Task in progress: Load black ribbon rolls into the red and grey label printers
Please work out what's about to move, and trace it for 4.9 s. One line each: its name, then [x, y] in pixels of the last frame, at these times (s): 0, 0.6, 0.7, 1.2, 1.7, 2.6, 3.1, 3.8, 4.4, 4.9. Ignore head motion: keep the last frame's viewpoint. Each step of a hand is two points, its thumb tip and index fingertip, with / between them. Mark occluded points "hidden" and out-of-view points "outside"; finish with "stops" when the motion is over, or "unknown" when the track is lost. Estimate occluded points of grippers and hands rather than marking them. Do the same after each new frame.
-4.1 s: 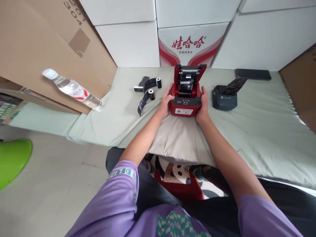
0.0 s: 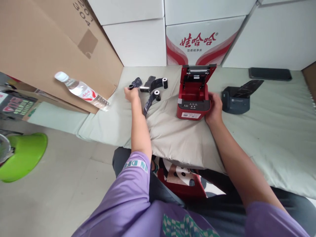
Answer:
black ribbon roll: [133, 77] [135, 86] stops
black ribbon roll: [156, 95] [156, 95] [156, 95] [172, 71] [194, 86] [195, 96] [195, 96] [194, 99] [199, 98] [202, 98]

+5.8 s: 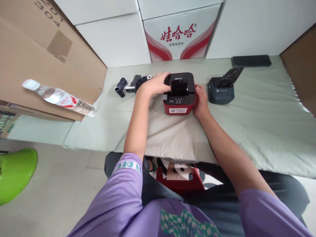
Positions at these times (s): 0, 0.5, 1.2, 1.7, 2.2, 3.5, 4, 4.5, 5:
red label printer: [179, 93] [179, 94] [179, 93] [181, 70] stops
grey label printer: [221, 92] [221, 92] [221, 92] [221, 92] [221, 92] [206, 86] [186, 98] [184, 102] [184, 102]
left hand: [172, 90]/[173, 74] [173, 92]/[174, 75] [171, 97]/[165, 80] [173, 69]/[167, 57] unknown
right hand: [197, 86]/[192, 86] [191, 87]/[190, 82] [178, 115]/[183, 81] [177, 82]/[188, 60] [177, 81]/[188, 63] [194, 94]/[224, 73] [177, 109]/[196, 85] [176, 112]/[196, 88] [176, 112]/[197, 87]

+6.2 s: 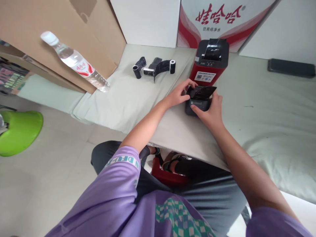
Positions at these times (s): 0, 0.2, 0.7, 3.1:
left hand: [188, 98]/[194, 90] [194, 89]/[194, 84] [188, 79]/[184, 87] [169, 57]/[166, 59]
right hand: [190, 109]/[206, 91] [192, 105]/[201, 97] [200, 100]/[200, 96] [213, 89]/[206, 100]

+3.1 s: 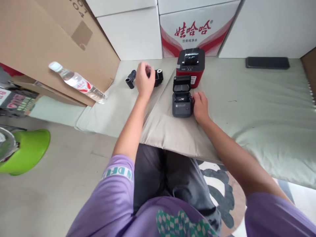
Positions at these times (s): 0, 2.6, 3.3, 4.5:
black ribbon roll: [159, 76] [183, 96] [184, 94] [184, 94]
left hand: [154, 68]/[152, 70] [177, 92]/[179, 96] [182, 99]/[177, 100] [181, 97]/[177, 100]
right hand: [196, 90]/[193, 99] [197, 88]/[192, 96] [194, 90]/[191, 83] [189, 91]/[188, 89]

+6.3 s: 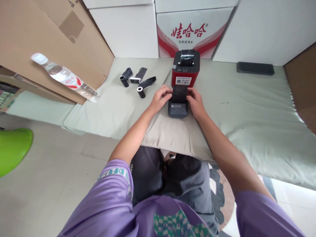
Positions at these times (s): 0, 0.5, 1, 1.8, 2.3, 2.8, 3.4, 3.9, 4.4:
grey label printer: [178, 106] [178, 106] [179, 106] [178, 106] [178, 106] [179, 107] [174, 105] [205, 91] [206, 91]
left hand: [174, 95]/[172, 95] [175, 97]/[175, 92] [175, 98]/[176, 91] [175, 99]/[177, 91] [175, 99]/[177, 91] [175, 98]/[177, 91] [167, 91]/[170, 88] stops
right hand: [183, 96]/[184, 90] [181, 94]/[182, 91] [180, 96]/[181, 90] [179, 96]/[180, 91] [179, 96]/[180, 91] [184, 93]/[182, 88] [163, 112]/[184, 87] [192, 99]/[224, 72] [193, 97]/[228, 72]

